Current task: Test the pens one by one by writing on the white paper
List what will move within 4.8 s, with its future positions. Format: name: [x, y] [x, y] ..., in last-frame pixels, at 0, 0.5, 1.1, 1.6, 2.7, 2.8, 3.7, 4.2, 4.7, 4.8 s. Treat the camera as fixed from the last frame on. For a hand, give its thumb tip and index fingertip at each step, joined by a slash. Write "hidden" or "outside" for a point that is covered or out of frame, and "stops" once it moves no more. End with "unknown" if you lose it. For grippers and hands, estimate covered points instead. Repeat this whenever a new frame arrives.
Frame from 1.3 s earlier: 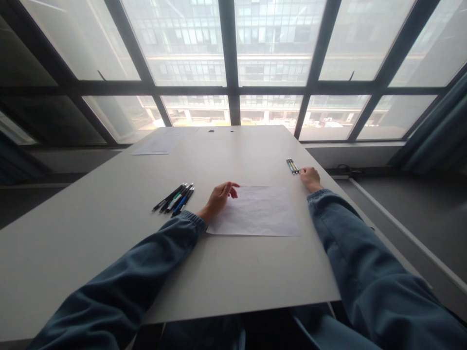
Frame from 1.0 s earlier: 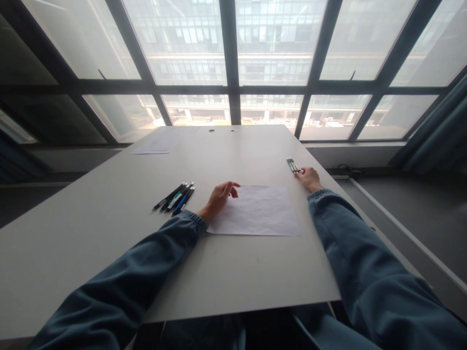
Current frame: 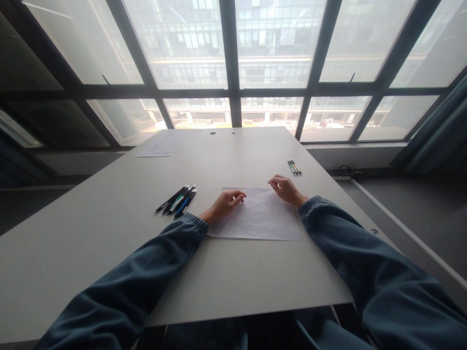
black pen with clip: hidden hidden hidden hidden [223, 192] [237, 186] [252, 186] stops
left hand: [245, 196]/[246, 198] [247, 205]/[248, 202] [205, 185]/[203, 185] [197, 196]/[197, 192] [222, 171]/[223, 170] [225, 171]/[226, 171] [237, 186]/[235, 182] stops
right hand: [271, 182]/[269, 186] [262, 199]/[258, 201] [261, 200]/[258, 202] [262, 199]/[258, 202] [261, 199]/[258, 200] [260, 199]/[257, 197] [268, 187]/[268, 185] stops

